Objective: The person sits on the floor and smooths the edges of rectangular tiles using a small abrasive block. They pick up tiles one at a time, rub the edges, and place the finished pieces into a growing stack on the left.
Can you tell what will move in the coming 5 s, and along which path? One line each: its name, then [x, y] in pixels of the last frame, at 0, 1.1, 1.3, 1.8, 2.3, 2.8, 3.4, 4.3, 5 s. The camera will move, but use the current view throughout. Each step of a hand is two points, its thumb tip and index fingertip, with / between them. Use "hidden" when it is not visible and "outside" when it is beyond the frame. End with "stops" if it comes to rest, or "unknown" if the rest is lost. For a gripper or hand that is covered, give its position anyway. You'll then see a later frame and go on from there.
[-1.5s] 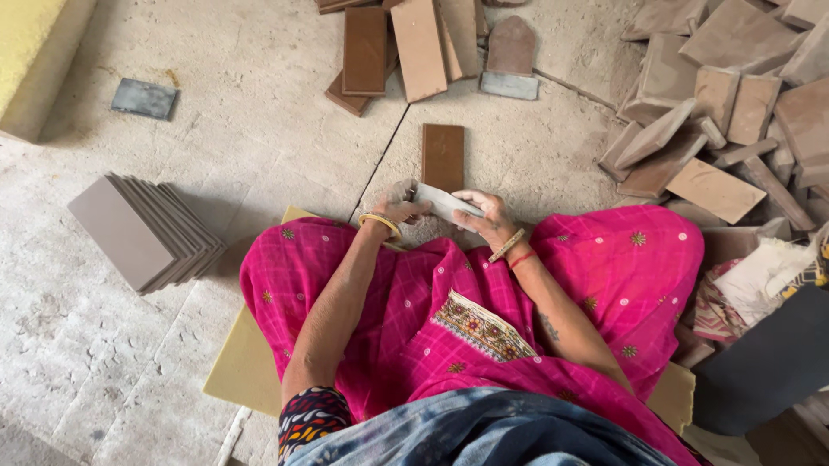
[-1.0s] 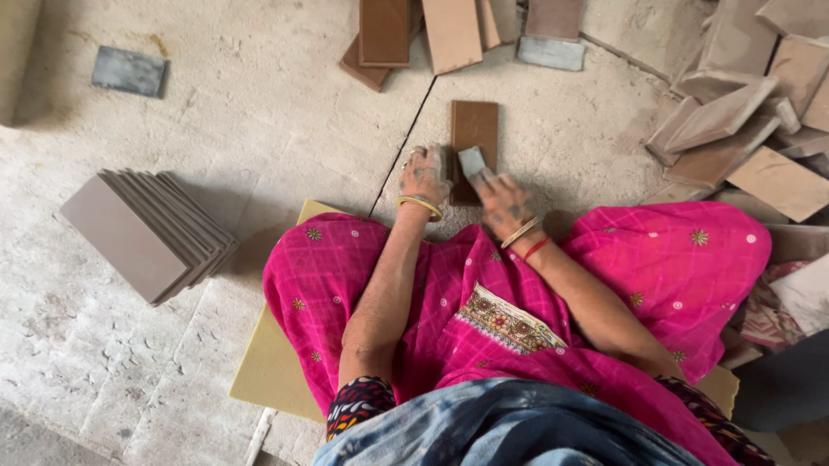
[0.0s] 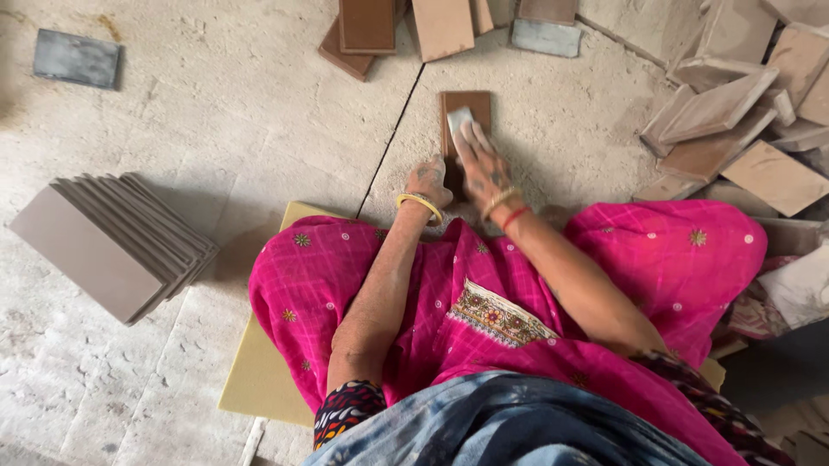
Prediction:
folded grey abrasive pad: [461, 124] [462, 148] [462, 149] [460, 149] [464, 164] [471, 162] [470, 159] [479, 131] [452, 96]
left hand: [446, 190]/[438, 152] [533, 276]/[523, 252] [541, 286]/[538, 252] [525, 272]/[514, 250] [433, 178]/[408, 133] [449, 185]/[430, 131] [448, 194]/[434, 137] [448, 201]/[435, 141] [466, 200]/[445, 153]
right hand: [470, 150]/[451, 119] [451, 170]/[445, 139] [449, 173]/[448, 141] [459, 176]/[452, 145] [483, 205]/[465, 168] [485, 202]/[478, 173] [486, 204]/[472, 165] [479, 159]/[477, 122] [457, 134]/[451, 105]

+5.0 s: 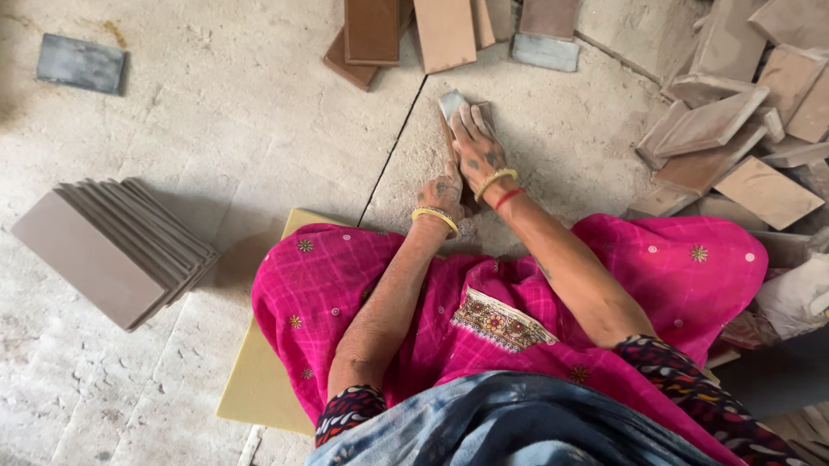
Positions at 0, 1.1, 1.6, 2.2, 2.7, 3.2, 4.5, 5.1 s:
folded grey abrasive pad: [453, 107] [452, 110] [480, 116] [474, 134] [450, 147] [449, 111] [445, 168] [455, 138]
left hand: [465, 209]/[445, 162] [468, 217]/[453, 202] [461, 209]/[456, 189] [461, 209]/[458, 194] [417, 145]/[399, 139] [425, 147]/[410, 136] [425, 136]/[417, 114] [446, 117]/[433, 85]
right hand: [458, 145]/[452, 117] [459, 145]/[457, 114] [478, 151]/[487, 115] [478, 164]/[480, 127] [479, 159]/[461, 132] [475, 141]/[451, 110] [452, 185]/[457, 142] [449, 179]/[461, 136]

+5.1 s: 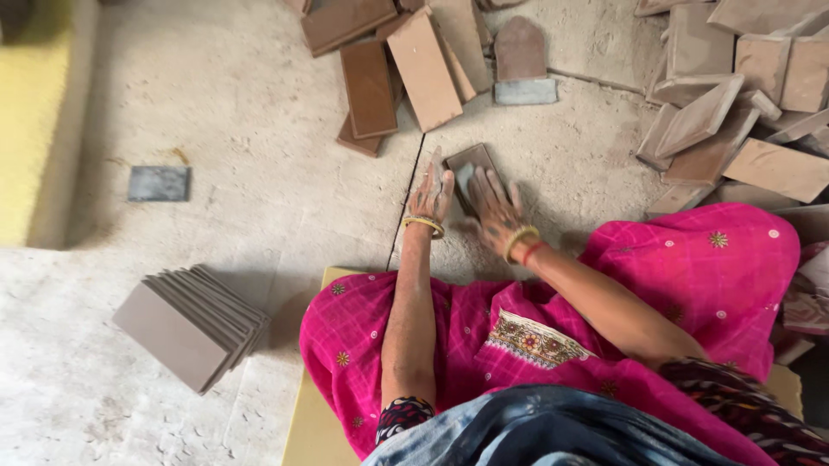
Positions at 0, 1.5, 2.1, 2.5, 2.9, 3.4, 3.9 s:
brown rectangular tile: [477, 184] [478, 197] [484, 197] [487, 202] [489, 209] stops
folded grey abrasive pad: [466, 181] [477, 213] [465, 196] [468, 193] [487, 196] [508, 162] [495, 167]
left hand: [453, 164]/[437, 140] [453, 244]/[435, 231] [453, 247]/[439, 227] [463, 253]/[444, 229] [471, 257]/[456, 238] stops
right hand: [468, 218]/[472, 178] [499, 237]/[488, 213] [470, 225]/[465, 190] [472, 225]/[473, 187] [476, 221]/[490, 182] [479, 209]/[509, 172] [486, 211]/[491, 168]

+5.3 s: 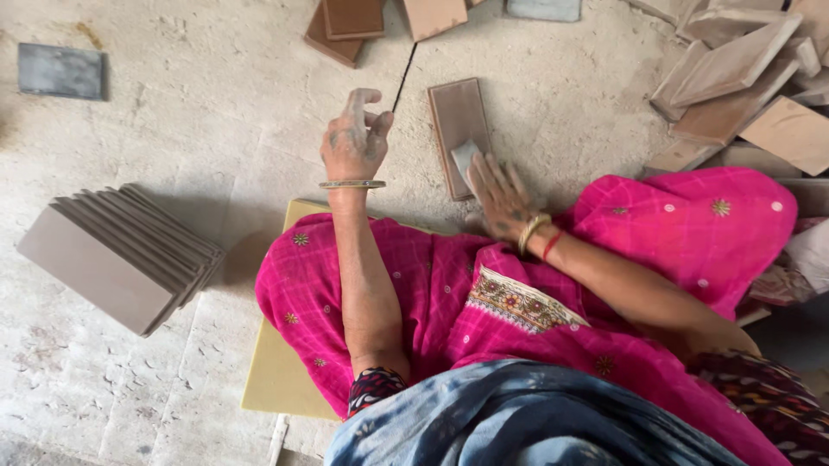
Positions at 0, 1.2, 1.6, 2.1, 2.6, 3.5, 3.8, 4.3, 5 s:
brown rectangular tile: [461, 136] [461, 136] [461, 136] [463, 137] [457, 153] [467, 178] [456, 155] [474, 152] [485, 152]
folded grey abrasive pad: [466, 160] [447, 137] [429, 111] [429, 111] [446, 69] [468, 105] [519, 107] [495, 109] [502, 121]
left hand: [388, 119]/[373, 100] [285, 131]/[263, 118] [302, 126]/[282, 111] [382, 114]/[372, 97] [437, 111]/[428, 74] [460, 132]/[451, 119] [448, 147]/[438, 121] [472, 149]/[458, 129] [480, 148]/[468, 128]
right hand: [462, 212]/[469, 162] [455, 147]/[446, 98] [443, 154]/[439, 107] [435, 146]/[438, 101] [440, 91]/[458, 52] [472, 119]/[476, 92] [535, 114]/[521, 96] [508, 146]/[506, 110] [510, 153]/[512, 121]

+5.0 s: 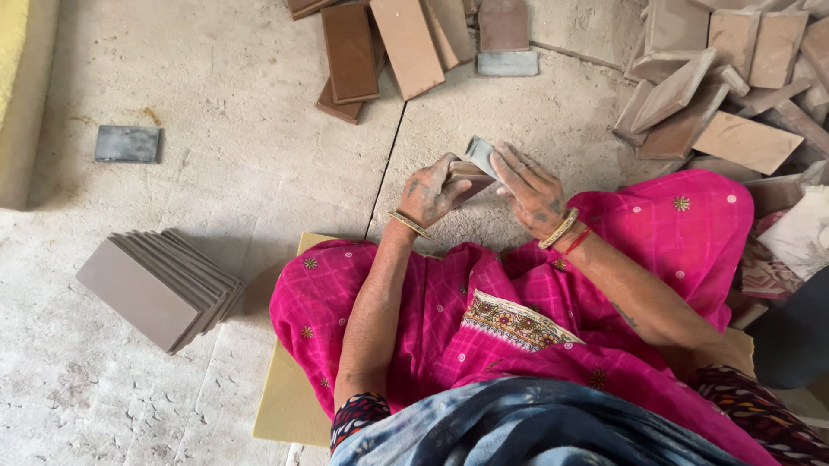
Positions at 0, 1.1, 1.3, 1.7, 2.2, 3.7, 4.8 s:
folded grey abrasive pad: [482, 155] [512, 156] [523, 154] [501, 173] [490, 176] [416, 195] [428, 186]
left hand: [469, 183]/[456, 168] [461, 180]/[448, 161] [460, 177]/[447, 165] [467, 184]/[457, 168] [470, 184]/[457, 170] [442, 194]/[441, 185] [444, 201]/[453, 186]
right hand: [493, 183]/[489, 153] [499, 188]/[504, 162] [518, 177]/[512, 155] [510, 182]/[510, 163] [513, 187]/[500, 149] [440, 193]/[431, 158] [451, 189]/[442, 148]

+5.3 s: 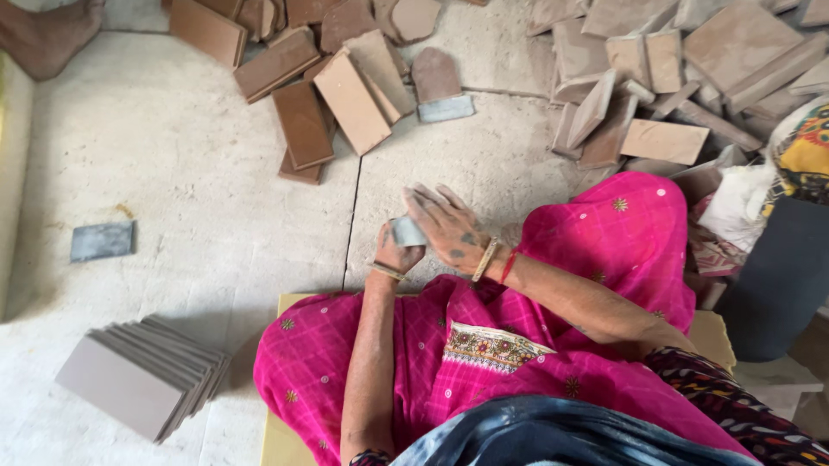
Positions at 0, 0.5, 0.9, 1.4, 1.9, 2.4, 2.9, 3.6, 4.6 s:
brown rectangular tile: hidden [421, 216] [425, 215] [426, 222] [431, 221] [432, 221] [432, 222] [435, 235] [434, 212]
folded grey abrasive pad: [408, 232] [500, 204] [489, 184] [462, 198] [463, 208] [453, 207] [447, 211] [422, 229] [426, 231]
left hand: [427, 233]/[424, 220] [427, 223]/[418, 208] [429, 220]/[419, 207] [429, 222]/[416, 202] [434, 223]/[418, 206] [440, 222]/[427, 211] [437, 228]/[427, 213] [447, 233]/[435, 214] [442, 232]/[427, 214]
right hand: [423, 229]/[410, 192] [500, 209]/[493, 191] [475, 203]/[479, 176] [457, 208]/[463, 190] [462, 210]/[463, 200] [467, 198]/[461, 199] [467, 201]/[454, 199] [444, 218]/[431, 217] [441, 222]/[433, 219]

